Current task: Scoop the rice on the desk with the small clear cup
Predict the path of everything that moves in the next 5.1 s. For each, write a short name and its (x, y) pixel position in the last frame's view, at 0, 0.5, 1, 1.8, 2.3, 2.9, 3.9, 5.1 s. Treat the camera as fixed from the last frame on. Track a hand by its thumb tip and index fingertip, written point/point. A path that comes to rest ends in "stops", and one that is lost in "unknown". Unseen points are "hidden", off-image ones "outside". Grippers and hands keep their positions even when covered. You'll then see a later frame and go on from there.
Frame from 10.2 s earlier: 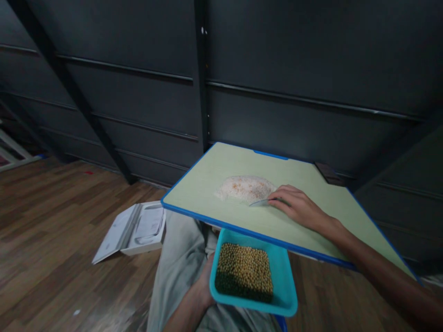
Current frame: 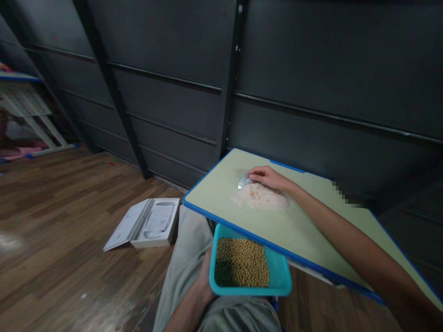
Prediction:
teal plastic tray of soybeans: (249, 262) (249, 261) (248, 261) (239, 253) stops
clear plastic protractor: (245, 181) (251, 186) (258, 194) (263, 191) (265, 191) (259, 195) (264, 193) (259, 197)
left hand: (232, 245)/(242, 239) (229, 241)/(240, 238) (230, 245)/(240, 240) (219, 240)/(226, 239) (218, 237)/(227, 239) (217, 238)/(227, 240) (219, 238)/(227, 238) (218, 237)/(228, 236)
right hand: (249, 178)/(247, 180) (256, 182)/(251, 185) (264, 189)/(259, 189) (268, 191)/(264, 188) (272, 190)/(267, 188) (265, 194)/(261, 191) (271, 191)/(266, 188) (267, 191)/(262, 191)

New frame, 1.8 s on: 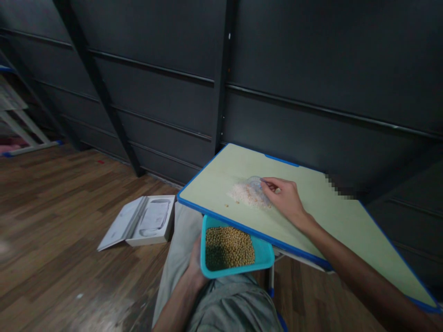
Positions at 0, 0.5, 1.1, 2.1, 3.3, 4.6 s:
clear plastic protractor: (258, 185) (260, 186) (254, 190) (259, 188) (254, 191) (256, 197)
right hand: (263, 185)/(259, 182) (267, 184)/(262, 183) (260, 188)/(256, 186) (266, 185)/(261, 183) (262, 186)/(257, 185) (263, 191)/(257, 192)

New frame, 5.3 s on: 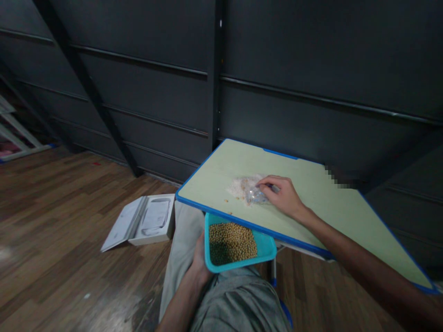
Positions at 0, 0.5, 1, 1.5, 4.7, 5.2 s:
clear plastic protractor: (257, 195) (258, 198) (258, 192) (257, 197) (234, 206) (248, 188)
right hand: (262, 186)/(257, 189) (261, 190)/(256, 192) (265, 185)/(260, 187) (262, 188)/(257, 191) (241, 203)/(233, 199) (255, 186)/(248, 183)

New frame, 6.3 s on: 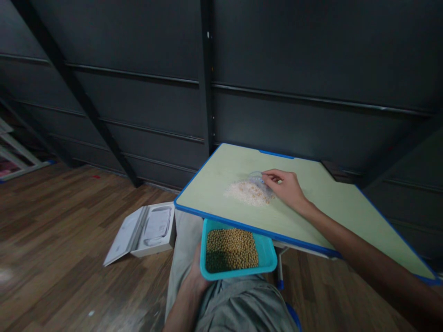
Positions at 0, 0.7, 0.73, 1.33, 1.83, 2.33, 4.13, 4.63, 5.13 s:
teal plastic tray of soybeans: (237, 249) (237, 249) (237, 249) (238, 249) (237, 248) (237, 249) hidden (251, 263) (226, 244)
clear plastic protractor: (258, 181) (251, 187) (251, 188) (249, 193) (249, 196) (247, 202) (273, 214) (264, 219) (230, 198)
right hand: (264, 177)/(261, 176) (257, 184)/(253, 182) (257, 184)/(252, 183) (255, 189)/(248, 187) (253, 192)/(247, 190) (252, 198)/(245, 195) (279, 209)/(283, 209) (266, 216)/(272, 215) (234, 193)/(237, 194)

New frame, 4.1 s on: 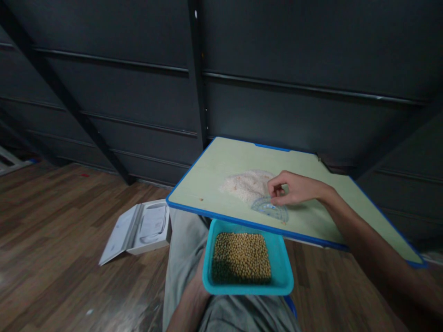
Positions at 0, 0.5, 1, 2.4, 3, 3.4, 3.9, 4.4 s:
teal plastic tray of soybeans: hidden (247, 257) (222, 240) stops
clear plastic protractor: (269, 208) (260, 214) (225, 194) (248, 201) (249, 184) (248, 181) (247, 189) (244, 198)
right hand: (275, 203)/(278, 203) (262, 211)/(267, 209) (228, 188)/(232, 189) (252, 198)/(251, 199) (257, 181)/(252, 181) (256, 178)/(252, 177) (252, 186)/(247, 185) (248, 193)/(244, 193)

